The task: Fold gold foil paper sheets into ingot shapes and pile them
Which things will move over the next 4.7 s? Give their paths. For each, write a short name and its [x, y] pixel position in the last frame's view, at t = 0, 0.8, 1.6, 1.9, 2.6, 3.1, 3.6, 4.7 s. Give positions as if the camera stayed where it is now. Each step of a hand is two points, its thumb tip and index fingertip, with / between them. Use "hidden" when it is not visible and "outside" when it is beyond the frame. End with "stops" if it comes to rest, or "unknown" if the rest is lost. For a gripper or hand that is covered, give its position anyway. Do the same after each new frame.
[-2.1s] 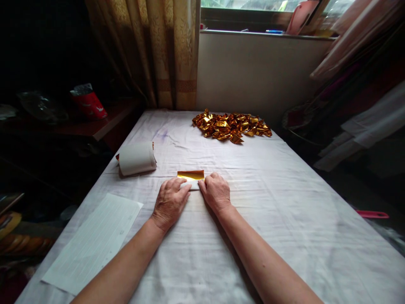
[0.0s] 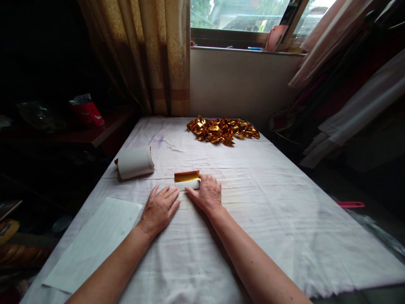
gold foil paper sheet: [187, 181] [187, 180] [188, 181] [187, 181] [184, 180] [187, 186] [196, 190] [192, 192]
left hand: [178, 201]/[181, 193] [175, 198]/[176, 189] [180, 190]/[178, 185] [178, 190]/[176, 190] [174, 182]/[170, 183] [174, 183]/[167, 167] [194, 205]/[195, 188] [188, 198]/[191, 193]
right hand: [189, 187]/[199, 179] [196, 188]/[200, 177] [197, 188]/[199, 183] [198, 189]/[198, 182] [195, 187]/[194, 185] [201, 181]/[198, 185] [205, 181]/[203, 182] [199, 195]/[195, 197]

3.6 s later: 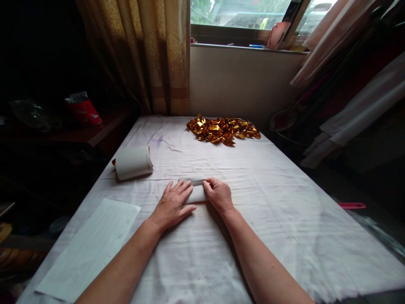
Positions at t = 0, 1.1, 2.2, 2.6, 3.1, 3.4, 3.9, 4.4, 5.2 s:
gold foil paper sheet: [196, 191] [192, 193] [187, 186] stops
left hand: [193, 207]/[194, 189] [187, 200]/[190, 195] [199, 215]/[199, 194] [199, 215]/[196, 193] [200, 215]/[196, 193] [200, 214]/[196, 193] [199, 214]/[196, 194] [187, 214]/[189, 196] [177, 211]/[179, 198]
right hand: [205, 182]/[202, 183] [198, 196]/[195, 198] [195, 185]/[198, 191] [196, 184]/[198, 189] [197, 185]/[199, 186] [199, 186]/[198, 186] [198, 189]/[197, 188] [198, 190]/[197, 189] [203, 189]/[198, 180]

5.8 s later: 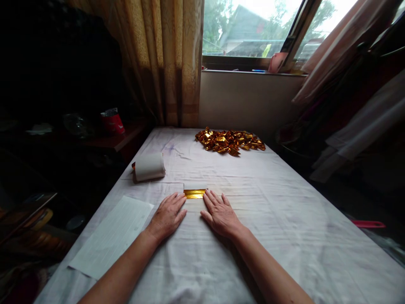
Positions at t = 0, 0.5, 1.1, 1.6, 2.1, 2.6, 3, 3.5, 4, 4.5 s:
gold foil paper sheet: [196, 192] [195, 193] [200, 200] [199, 199] [201, 197] [200, 194] stops
left hand: [184, 210]/[188, 199] [181, 209]/[185, 198] [194, 209]/[195, 205] [195, 208]/[195, 203] [193, 202]/[193, 204] [195, 201]/[193, 204] [195, 201]/[192, 204] [193, 201]/[192, 202] [192, 201]/[193, 201] [198, 205]/[201, 202]
right hand: [200, 211]/[201, 195] [205, 212]/[203, 195] [203, 211]/[200, 206] [197, 207]/[195, 207] [200, 204]/[200, 208] [200, 201]/[201, 206] [200, 200]/[200, 203] [198, 202]/[200, 204] [203, 203]/[201, 204] [204, 201]/[201, 204]

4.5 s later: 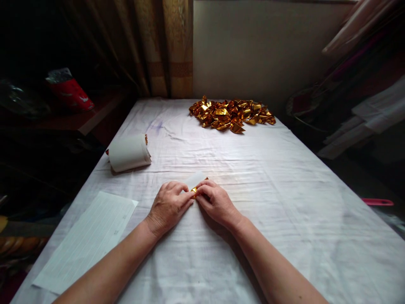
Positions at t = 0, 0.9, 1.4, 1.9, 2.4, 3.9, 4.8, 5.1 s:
left hand: [191, 199]/[194, 195] [183, 187]/[185, 189] [191, 191]/[186, 190] [193, 192]/[187, 190] [195, 192]/[188, 189] [195, 191]/[187, 187] [183, 193]/[188, 186] [187, 193]/[188, 190]
right hand: [198, 194]/[195, 198] [201, 193]/[197, 195] [202, 196]/[199, 196] [205, 189]/[206, 193] [205, 188]/[206, 193] [206, 191]/[197, 190] [199, 197]/[198, 191] [200, 199]/[198, 191]

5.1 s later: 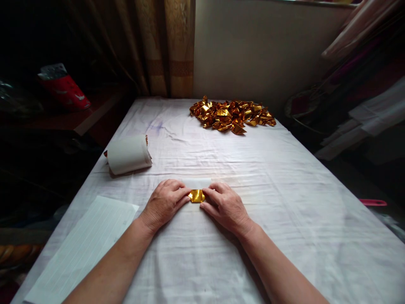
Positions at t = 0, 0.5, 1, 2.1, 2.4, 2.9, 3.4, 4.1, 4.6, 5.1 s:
gold foil paper sheet: [197, 195] [198, 194] [197, 189] [197, 186] [197, 186] [197, 187] [198, 186] [196, 186] [194, 187] [200, 185]
left hand: [190, 196]/[190, 193] [191, 195]/[190, 192] [189, 193]/[188, 195] [188, 190]/[189, 189] [188, 190]/[188, 189] [186, 190]/[189, 189] [189, 192]/[192, 181] [187, 210]/[188, 190] [190, 209]/[190, 191] [194, 191]/[190, 189]
right hand: [203, 202]/[201, 194] [205, 196]/[202, 193] [206, 192]/[204, 193] [206, 185]/[207, 187] [205, 188]/[200, 181] [206, 203]/[203, 184] [204, 205]/[203, 184] [204, 204]/[203, 184] [197, 202]/[196, 183] [213, 194]/[210, 181]

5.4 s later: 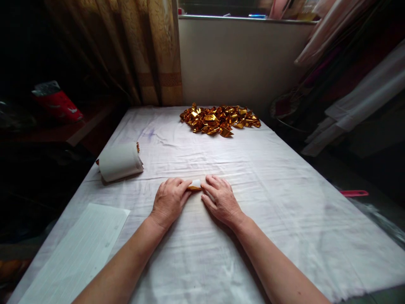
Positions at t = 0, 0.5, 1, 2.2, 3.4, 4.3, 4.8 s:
gold foil paper sheet: [195, 185] [197, 189] [191, 190] [187, 188] [185, 193] stops
left hand: [190, 191]/[191, 184] [192, 198]/[194, 195] [185, 192]/[189, 193] [181, 199]/[185, 195] [183, 204]/[183, 202] stops
right hand: [204, 195]/[200, 185] [211, 192]/[201, 182] [203, 195]/[194, 192] [198, 199]/[191, 197] [192, 201]/[192, 204] [190, 205]/[190, 205] [189, 200]/[192, 202]

